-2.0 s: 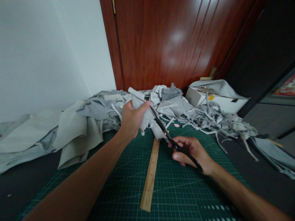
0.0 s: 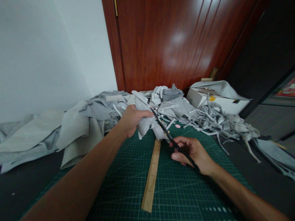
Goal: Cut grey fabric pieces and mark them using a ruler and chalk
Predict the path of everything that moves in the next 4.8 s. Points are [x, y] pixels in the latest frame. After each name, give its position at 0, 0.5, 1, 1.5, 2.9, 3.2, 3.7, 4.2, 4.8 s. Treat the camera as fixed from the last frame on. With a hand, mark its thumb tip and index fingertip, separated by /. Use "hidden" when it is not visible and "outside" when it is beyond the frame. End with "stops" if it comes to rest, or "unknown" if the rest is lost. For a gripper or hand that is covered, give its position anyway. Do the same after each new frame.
left hand: [156, 115]/[154, 109] [157, 116]/[156, 111] [157, 117]/[156, 111] [157, 117]/[155, 111] [152, 103]/[149, 105] [153, 104]/[150, 106] [154, 104]/[151, 106] stops

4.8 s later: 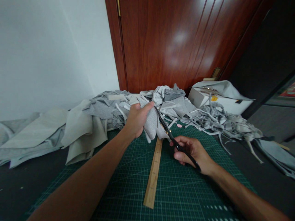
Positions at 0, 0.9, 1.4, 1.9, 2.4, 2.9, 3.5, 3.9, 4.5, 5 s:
left hand: [158, 103]/[154, 107] [157, 103]/[154, 107] [156, 101]/[154, 107] [154, 102]/[153, 108] [156, 111]/[154, 106] [157, 113]/[156, 110] [161, 115]/[158, 112] [161, 115]/[157, 114] [161, 115]/[157, 113] [152, 107]/[152, 105]

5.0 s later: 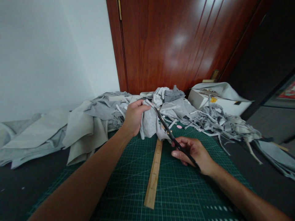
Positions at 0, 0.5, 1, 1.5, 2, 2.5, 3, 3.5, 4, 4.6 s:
grey fabric piece: [149, 122] [149, 123] [150, 123] [150, 123] [149, 124] [148, 126] stops
left hand: [152, 108]/[152, 106] [156, 105]/[151, 106] [155, 104]/[151, 106] [153, 105]/[150, 106] [155, 111]/[153, 108] [156, 115]/[154, 111] [156, 114]/[153, 112] [157, 116]/[155, 113] stops

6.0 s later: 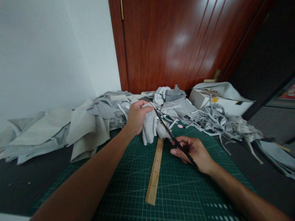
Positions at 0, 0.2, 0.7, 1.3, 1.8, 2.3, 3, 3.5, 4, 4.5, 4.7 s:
black scissors: [173, 138] [173, 138] [173, 138] [173, 138] [173, 138] [173, 138] [174, 136] [174, 136] [174, 136] [182, 136] [185, 138]
grey fabric piece: [149, 125] [149, 127] [149, 127] [150, 130] [150, 130] [151, 131] [153, 133] [153, 133] [153, 133] [156, 130] [159, 130]
left hand: [155, 108]/[152, 108] [155, 111]/[153, 111] [158, 114]/[155, 114] [160, 116]/[156, 117] [160, 118]/[158, 118] [160, 116]/[157, 117] [163, 119]/[162, 121] [163, 120]/[162, 122] [164, 119]/[162, 121] [163, 111]/[160, 112] [166, 112]/[162, 113]
right hand: [169, 152]/[172, 146] [168, 152]/[172, 147] [169, 154]/[172, 147] [168, 153]/[174, 149] [169, 152]/[173, 147] [169, 151]/[172, 147] [171, 152]/[173, 146] [171, 151]/[173, 146] [169, 151]/[173, 147] [184, 147]/[185, 134] [189, 151]/[186, 141]

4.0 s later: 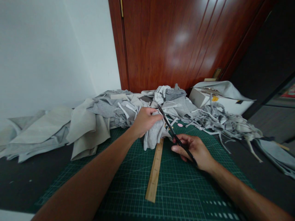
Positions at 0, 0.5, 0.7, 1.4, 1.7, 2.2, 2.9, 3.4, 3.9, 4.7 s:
black scissors: [174, 135] [182, 135] [185, 137] [189, 146] stops
grey fabric piece: [153, 132] [156, 128] [159, 128] [185, 150] [183, 140] [174, 109] [134, 114] [140, 111] [136, 109] [135, 108]
grey fabric offcut: hidden hidden hidden hidden hidden [162, 132] [158, 127] [171, 115] [177, 121] hidden
left hand: [164, 118]/[162, 120] [163, 110]/[160, 111] [166, 111]/[162, 112] [193, 146]/[187, 129] [173, 135]/[174, 125] [169, 100]/[162, 84] [135, 109]/[134, 102] [140, 109]/[138, 107] [136, 109]/[132, 100] [167, 125]/[164, 117]
right hand: [169, 150]/[173, 146] [183, 145]/[185, 133] [189, 150]/[185, 140] [184, 145]/[189, 142] [199, 127]/[197, 135] [181, 85]/[182, 96] [168, 135]/[165, 133] [174, 101]/[177, 109] [176, 111]/[182, 114] [173, 118]/[178, 112]

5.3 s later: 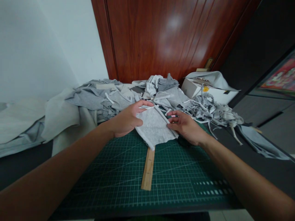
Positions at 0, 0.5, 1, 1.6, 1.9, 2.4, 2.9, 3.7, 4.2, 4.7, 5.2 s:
wooden ruler: [150, 157] [150, 157] [150, 157] [150, 157] [155, 145] [156, 137] [169, 126] [157, 126] [155, 132] [147, 139] [149, 142]
grey fabric piece with rolled edges: [155, 127] [150, 136] [148, 138] [145, 138] [140, 140] [144, 139] [147, 139] [145, 138] [143, 148] [149, 137] [149, 137]
left hand: [141, 126]/[153, 108] [146, 139]/[148, 141] [144, 150]/[150, 145] [142, 148]/[149, 143] [135, 148]/[151, 144] [144, 137]/[149, 134] [150, 151]/[162, 141] [153, 164]/[158, 160] [134, 139]/[141, 142] [145, 140]/[150, 119] [154, 154]/[154, 137]
right hand: [166, 127]/[166, 116] [159, 133]/[156, 124] [162, 134]/[156, 128] [157, 138]/[155, 136] [141, 177]/[149, 166] [173, 160]/[167, 155] [174, 141]/[174, 136] [154, 131]/[152, 140] [152, 137]/[150, 143] [149, 140]/[140, 142] [155, 156]/[154, 134]

